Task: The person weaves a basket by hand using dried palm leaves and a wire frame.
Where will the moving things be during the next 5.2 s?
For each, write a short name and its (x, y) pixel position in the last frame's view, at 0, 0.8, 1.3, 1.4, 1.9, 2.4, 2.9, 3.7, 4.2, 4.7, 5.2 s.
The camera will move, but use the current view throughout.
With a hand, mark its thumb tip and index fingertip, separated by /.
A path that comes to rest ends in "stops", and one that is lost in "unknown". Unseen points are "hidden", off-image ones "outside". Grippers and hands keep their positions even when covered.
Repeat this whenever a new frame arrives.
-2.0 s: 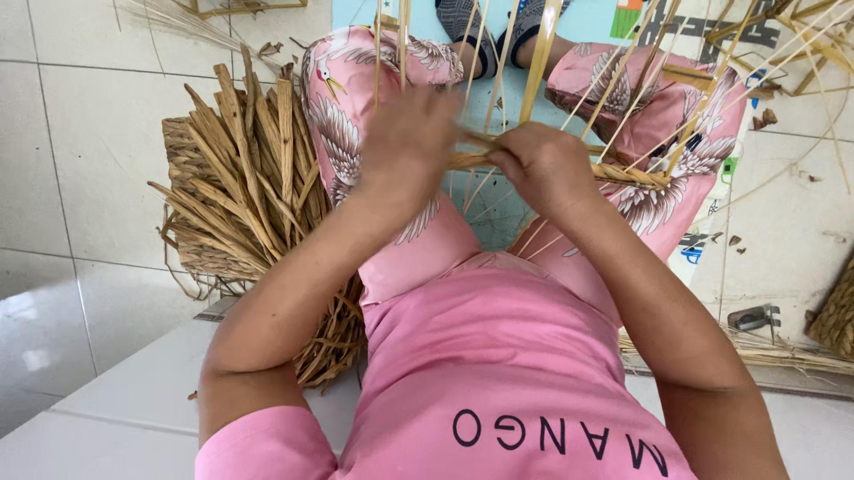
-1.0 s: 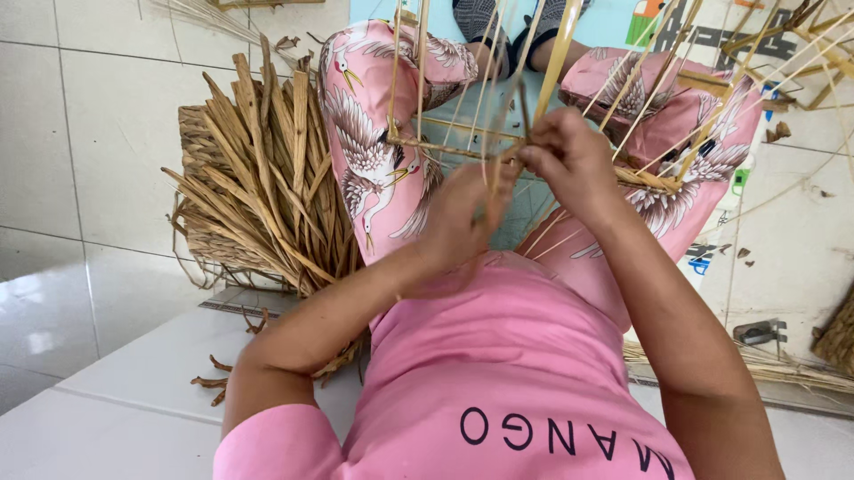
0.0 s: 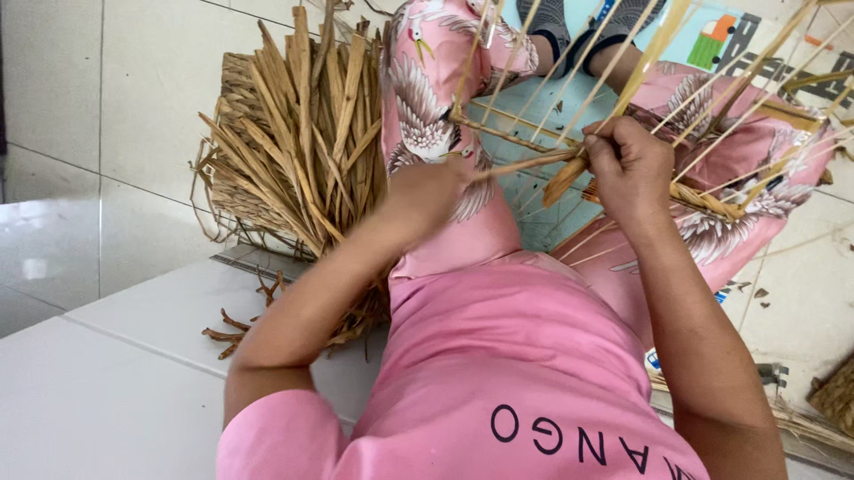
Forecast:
dried palm strip with reddish-brown tip: (500, 169) (468, 145) (468, 145) (468, 145) (468, 145) (455, 140) (464, 137) (484, 159) (443, 161) (436, 152) (458, 155)
long dried palm strip: hidden (311, 19) (627, 38) (574, 82) (406, 166) (414, 178) (419, 178) (541, 188) (494, 234) (490, 229) (477, 242)
left hand: (453, 177)/(447, 179) outside (449, 79)/(441, 30) (497, 137)/(496, 39) (545, 152)/(540, 149) (580, 164)/(575, 152) (555, 169)/(557, 160) (538, 187)/(542, 180) (562, 161)/(561, 152) (532, 149)/(530, 142) (368, 71)/(372, 67)
right hand: (592, 138)/(590, 135) (634, 135)/(639, 126) (811, 115)/(816, 106) (730, 123)/(735, 116) (592, 161)/(594, 150) (595, 166)/(592, 160) (594, 128)/(595, 137) (571, 149)/(582, 143) (575, 146)/(576, 138) (563, 149)/(561, 141) (583, 133)/(593, 109)

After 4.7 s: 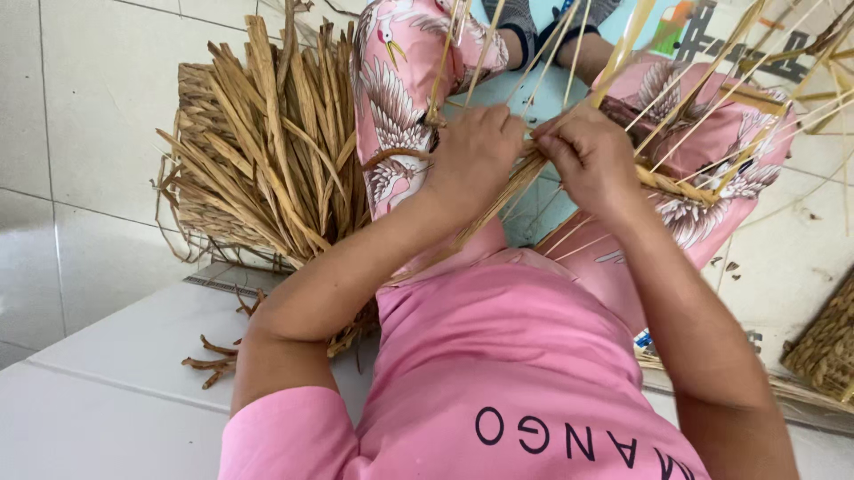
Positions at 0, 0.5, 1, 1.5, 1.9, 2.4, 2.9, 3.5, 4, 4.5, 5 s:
wire basket frame with upright stakes: (603, 96) (607, 97) (614, 88) (604, 95) (604, 95) (616, 94) stops
dried palm strip with reddish-brown tip: (416, 155) (440, 157) (454, 155) (454, 155) (454, 155) (454, 155) (454, 155) (436, 157) (446, 157) (454, 156) (460, 160)
long dried palm strip: (474, 227) (461, 241) (459, 239) (459, 239) (459, 239) (459, 239) (468, 241) (463, 242) (510, 204) (519, 196) (513, 200)
wide dried palm strip: hidden hidden (346, 59) (473, 185) (483, 169) (382, 142) (412, 139) (409, 152) (415, 152) stops
left hand: (512, 144)/(510, 138) (340, 70)/(344, 66) (335, 116)/(335, 109) (426, 181)/(432, 167) (448, 170)/(447, 159) (521, 173)/(528, 110) (521, 147)/(523, 141) (534, 160)/(536, 148) (500, 194)/(508, 174) (512, 177)/(516, 166) (509, 180)/(523, 160)
right hand: (543, 144)/(540, 136) (561, 127)/(570, 102) (593, 117)/(592, 117) (680, 112)/(693, 110) (601, 183)/(628, 133) (565, 155)/(567, 145) (560, 163)/(562, 156) (568, 129)/(571, 127) stops

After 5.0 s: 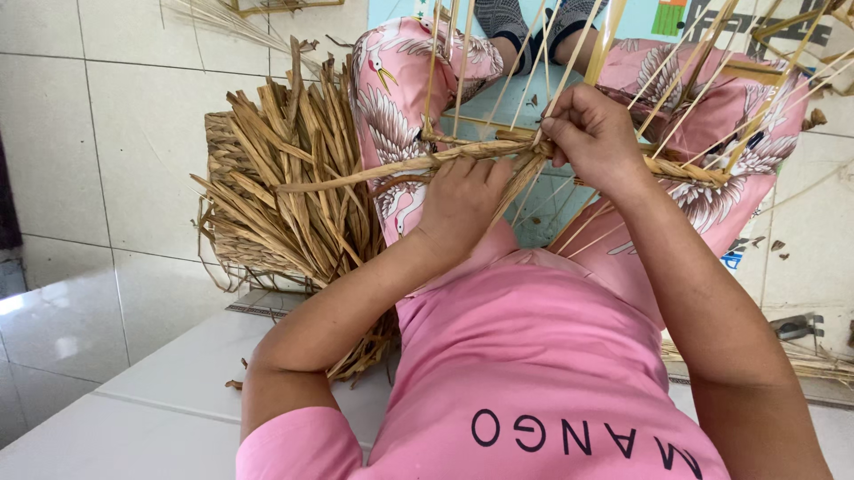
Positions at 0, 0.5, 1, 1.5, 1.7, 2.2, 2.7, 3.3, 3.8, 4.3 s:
dried palm strip with reddish-brown tip: (407, 179) (401, 170) (394, 160) (432, 73) (428, 55) (429, 84) hidden hidden hidden hidden
long dried palm strip: (504, 203) (526, 155) (505, 148) (502, 171) (457, 242) (455, 230) (452, 237) (450, 234) (449, 235) (503, 172)
wide dried palm strip: (407, 165) (398, 172) (372, 186) (400, 107) (394, 130) (396, 142) (354, 90) (379, 140) (418, 143) (390, 143)
left hand: (495, 185)/(505, 163) (499, 162)/(502, 148) (494, 147)/(485, 134) (484, 184)/(486, 172) (500, 134)/(505, 130) (467, 153)/(480, 155) (455, 85)/(446, 42) (471, 140)/(475, 132) (438, 155)/(416, 150) (499, 160)/(493, 154)
right hand: (547, 122)/(553, 124) (544, 124)/(551, 127) (506, 152)/(517, 132) (518, 139)/(529, 134) (520, 145)/(529, 135) (514, 137)/(519, 124) (509, 139)/(510, 133) (508, 129)/(509, 124) (513, 114)/(516, 122) (513, 114)/(516, 124)

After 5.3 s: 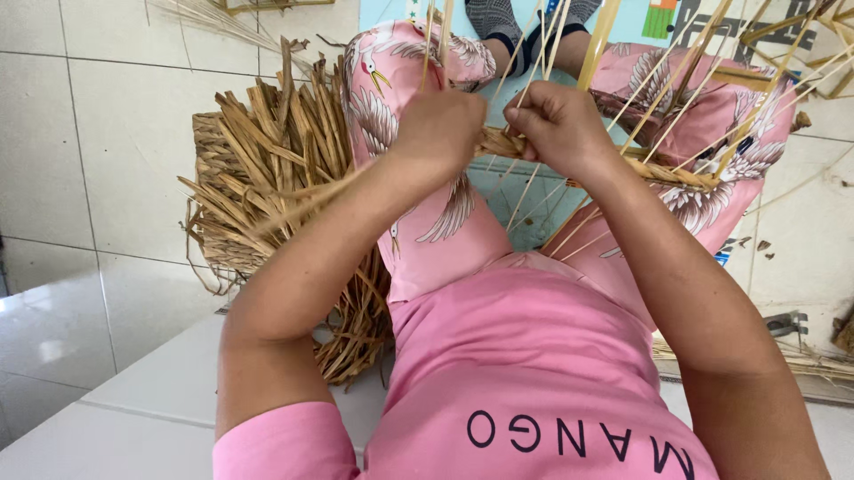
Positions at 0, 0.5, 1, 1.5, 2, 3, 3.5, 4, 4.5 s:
wire basket frame with upright stakes: (587, 85) (591, 81) (616, 87) (613, 84) (612, 87) (613, 86) (615, 89) (609, 89) (605, 93)
dried palm strip with reddish-brown tip: hidden hidden hidden hidden hidden hidden (432, 98) (419, 99) (437, 67)
long dried palm strip: (350, 180) (360, 107) (421, 80) (351, 134) (367, 165) (352, 158) (346, 165) (421, 209) (355, 220)
wide dried palm strip: (340, 193) (349, 188) (457, 221) (471, 180) (482, 163) (342, 167) (389, 124) (387, 139) (373, 104)
left hand: (471, 127)/(469, 121) (467, 157)/(467, 139) (521, 141)/(528, 112) (479, 142)/(482, 120) (472, 170)/(462, 150) (450, 129)/(453, 110) (450, 165)/(460, 142) (470, 142)/(478, 130) (433, 136)/(459, 150)
right hand: (510, 113)/(514, 119) (481, 141)/(490, 132) (528, 154)/(536, 139) (501, 146)/(498, 134) (505, 115)/(499, 115) (507, 125)/(526, 111) (482, 142)/(486, 133) (486, 145)/(493, 132) (463, 136)/(473, 127)

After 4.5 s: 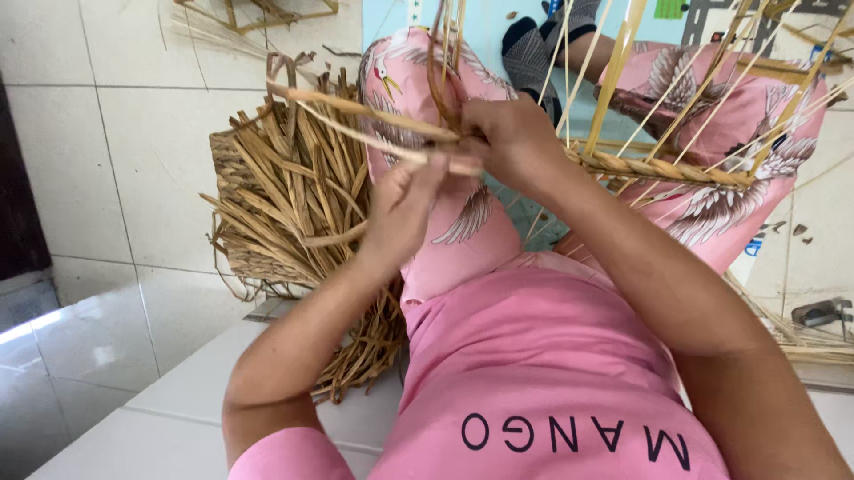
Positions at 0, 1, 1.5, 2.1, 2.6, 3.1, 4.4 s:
dried palm strip with reddish-brown tip: (435, 73) (433, 144) hidden hidden hidden hidden hidden
long dried palm strip: (360, 229) (402, 211) (291, 115) (374, 66) (451, 36) (456, 45) (323, 106)
wide dried palm strip: (374, 113) (394, 164) (343, 149) (341, 157) (430, 156) (408, 158) (433, 177)
left hand: (431, 143)/(459, 155) (368, 127)/(363, 131) (449, 128)/(441, 108) (448, 146)/(440, 134) (434, 103)/(444, 90) (405, 105)/(408, 86) (428, 135)/(411, 142)
right hand: (465, 140)/(474, 130) (481, 119)/(479, 117) (480, 117)/(486, 125) (449, 135)/(464, 131) (452, 119)/(460, 116) (451, 129)/(444, 117) (456, 145)/(459, 140)

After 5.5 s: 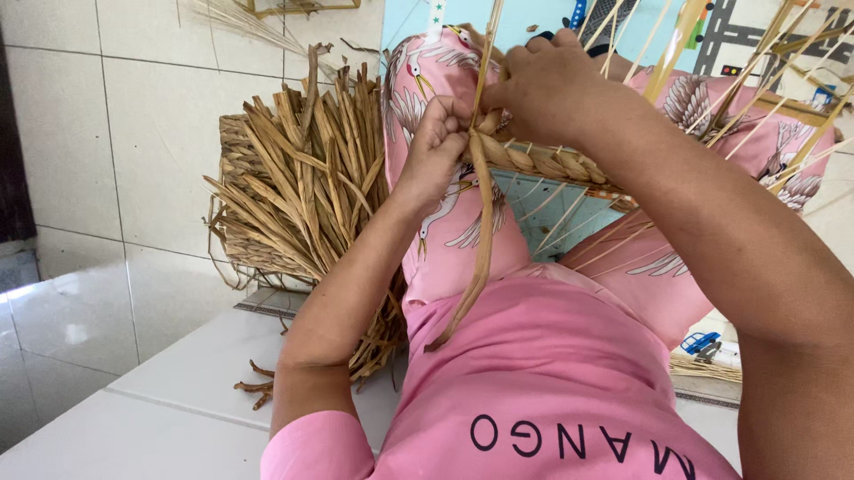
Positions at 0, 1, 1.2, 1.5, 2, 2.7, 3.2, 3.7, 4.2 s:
long dried palm strip: (492, 27) (497, 63) (520, 88) (610, 111) (689, 119) (671, 188) (641, 196) (661, 207) (581, 190)
wide dried palm strip: (483, 240) (486, 251) (496, 245) (519, 219) (560, 249) (557, 257) (525, 195) (644, 159) (645, 139)
left hand: (465, 136)/(470, 113) (462, 142)/(472, 130) (478, 159)/(479, 143) (495, 131)/(492, 130) (491, 139)/(484, 133) (504, 139)/(495, 140) (504, 142)/(509, 136) (516, 145)/(514, 142) (532, 137)/(531, 126)
right hand: (508, 126)/(493, 103) (508, 182)/(500, 156) (516, 203)/(505, 168) (540, 265)/(535, 208) (527, 137)/(523, 127) (560, 165)/(571, 151) (545, 215)/(554, 189) (536, 150)/(540, 127) (581, 148)/(575, 131)

